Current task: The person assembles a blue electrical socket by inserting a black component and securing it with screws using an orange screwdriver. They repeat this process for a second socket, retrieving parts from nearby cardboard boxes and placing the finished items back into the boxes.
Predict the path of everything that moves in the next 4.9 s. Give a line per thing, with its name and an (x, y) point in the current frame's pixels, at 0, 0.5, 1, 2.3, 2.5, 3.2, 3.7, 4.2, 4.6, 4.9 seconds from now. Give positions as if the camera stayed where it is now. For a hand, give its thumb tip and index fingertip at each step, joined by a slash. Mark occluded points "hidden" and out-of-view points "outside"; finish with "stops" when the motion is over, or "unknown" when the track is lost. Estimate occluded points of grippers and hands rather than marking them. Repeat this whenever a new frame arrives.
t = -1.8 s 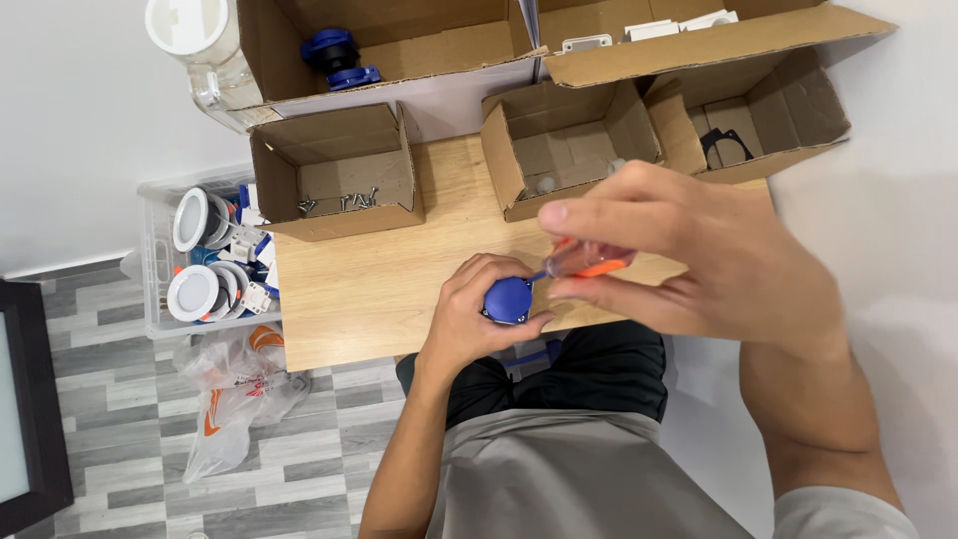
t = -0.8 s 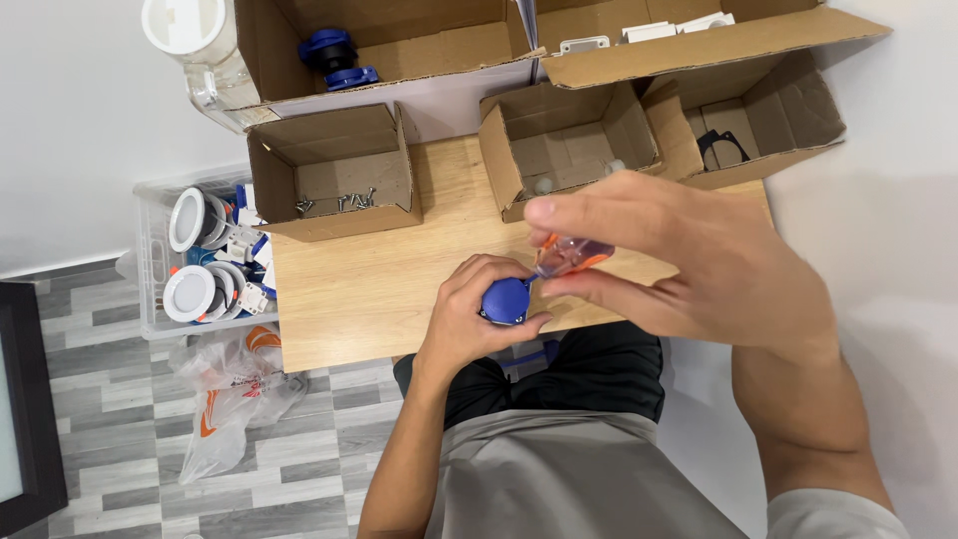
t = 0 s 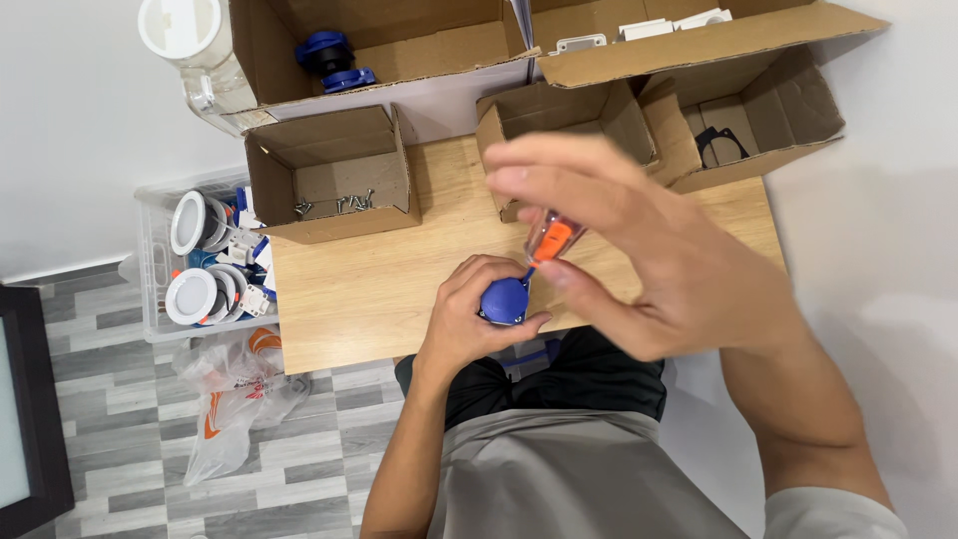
blue socket with white base: (503, 301) (503, 304) (504, 302) (503, 302) (503, 303) (505, 301) (504, 308) (503, 314) (499, 314) (499, 325)
orange screwdriver: (549, 243) (554, 255) (548, 243) (554, 263) (553, 265) (540, 237) (542, 244) (711, 245) (591, 271) (590, 271)
left hand: (551, 316)/(523, 279) (551, 314)/(526, 284) (551, 319)/(524, 280) (552, 318)/(524, 281) (548, 315)/(522, 282) (549, 312)/(519, 281) (551, 323)/(519, 286) (555, 338)/(520, 299) (519, 352)/(494, 283) (514, 355)/(496, 304)
right hand: (549, 262)/(509, 183) (498, 272)/(521, 214) (546, 263)/(508, 183) (565, 270)/(521, 224) (548, 274)/(531, 221) (506, 254)/(531, 181) (524, 273)/(529, 175) (688, 252)/(810, 126) (571, 283)/(553, 240) (553, 276)/(539, 246)

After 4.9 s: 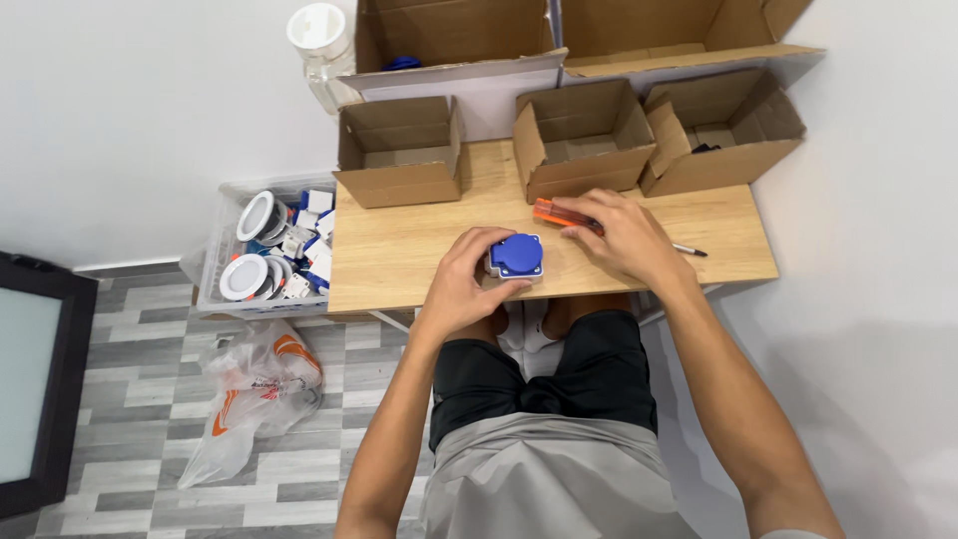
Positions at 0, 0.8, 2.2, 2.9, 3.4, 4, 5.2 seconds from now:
blue socket with white base: (516, 258) (482, 235) (251, 285) (308, 261) hidden hidden hidden
left hand: (527, 284)/(516, 233) (471, 246)/(464, 197) (202, 274)/(252, 256) (273, 257)/(286, 254) (286, 103)/(280, 94) (448, 87)/(417, 78) (507, 47)/(506, 4)

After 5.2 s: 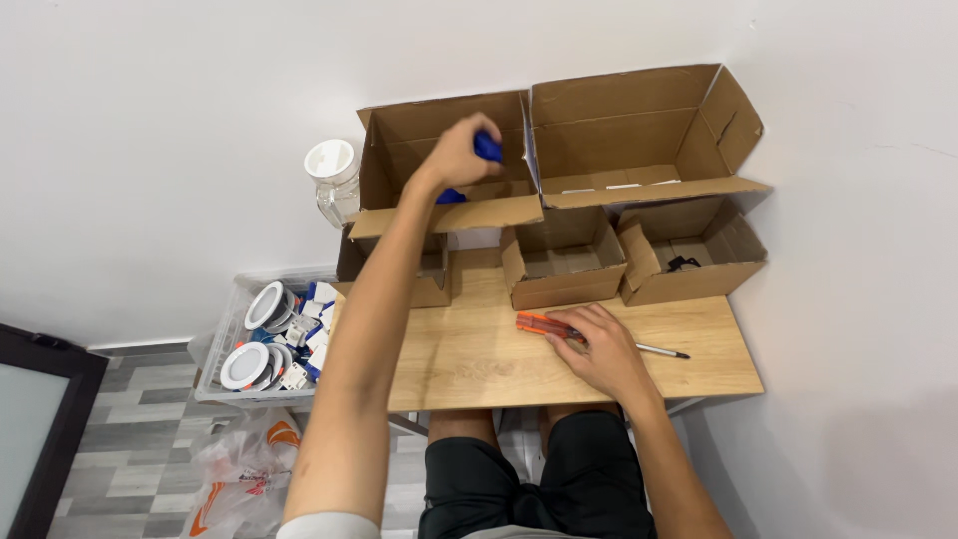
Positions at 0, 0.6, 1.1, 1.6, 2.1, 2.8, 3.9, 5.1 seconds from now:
blue socket with black core: (486, 147) (466, 305) (505, 353) (509, 361) (517, 365) (517, 361) (512, 356) (513, 354)
black square gasket: hidden hidden hidden hidden hidden (668, 230) (514, 339) (515, 346)
left hand: (500, 173)/(499, 140) (498, 346)/(468, 283) (531, 384)/(511, 324) (525, 392)/(517, 339) (528, 397)/(527, 344) (538, 392)/(525, 341) (502, 356)/(508, 355) (500, 354)/(504, 353)
right hand: (552, 338)/(546, 320) (600, 298)/(604, 284) (662, 269)/(667, 249) (666, 261)/(671, 257) (675, 270)/(673, 259) (690, 235)/(695, 234) (527, 373)/(527, 346) (530, 361)/(524, 355)

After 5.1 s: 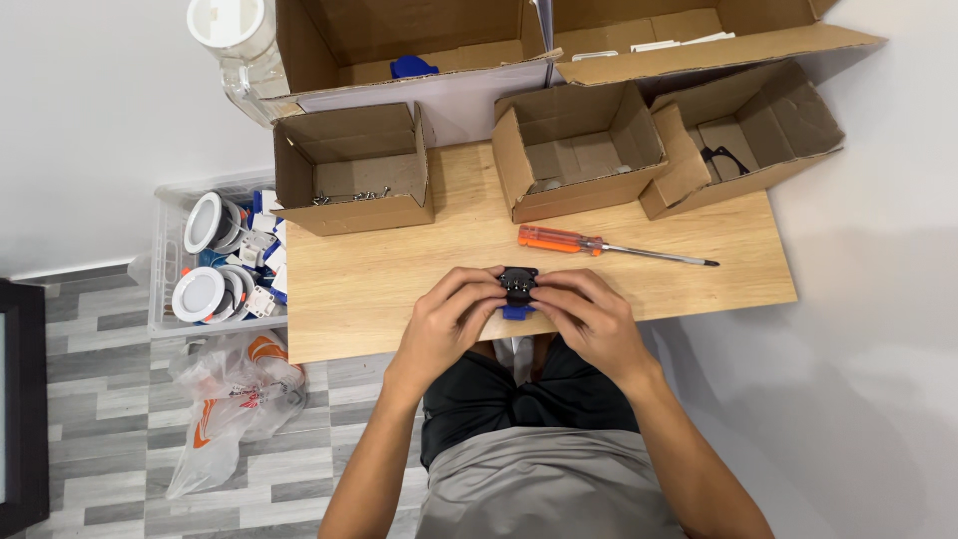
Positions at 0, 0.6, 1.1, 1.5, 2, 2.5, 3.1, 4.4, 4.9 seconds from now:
blue socket with black core: (516, 292) (518, 290) (515, 296) (513, 296) (513, 302) (514, 301) (510, 295) (576, 94) outside
black square gasket: (518, 283) (518, 287) (515, 296) (513, 297) (513, 305) (514, 304) (510, 298) hidden hidden
left hand: (500, 295)/(506, 294) (502, 304)/(505, 304) (496, 312)/(491, 320) (513, 332)/(498, 318) (512, 339)/(490, 299) (514, 339)/(503, 318) (515, 329)/(499, 324) (544, 113)/(566, 43) outside
right hand: (536, 298)/(529, 292) (548, 299)/(534, 298) (541, 305)/(533, 306) (533, 310)/(528, 308) (533, 323)/(522, 315) (538, 331)/(521, 325) (548, 316)/(527, 306) (626, 87)/(613, 57) outside

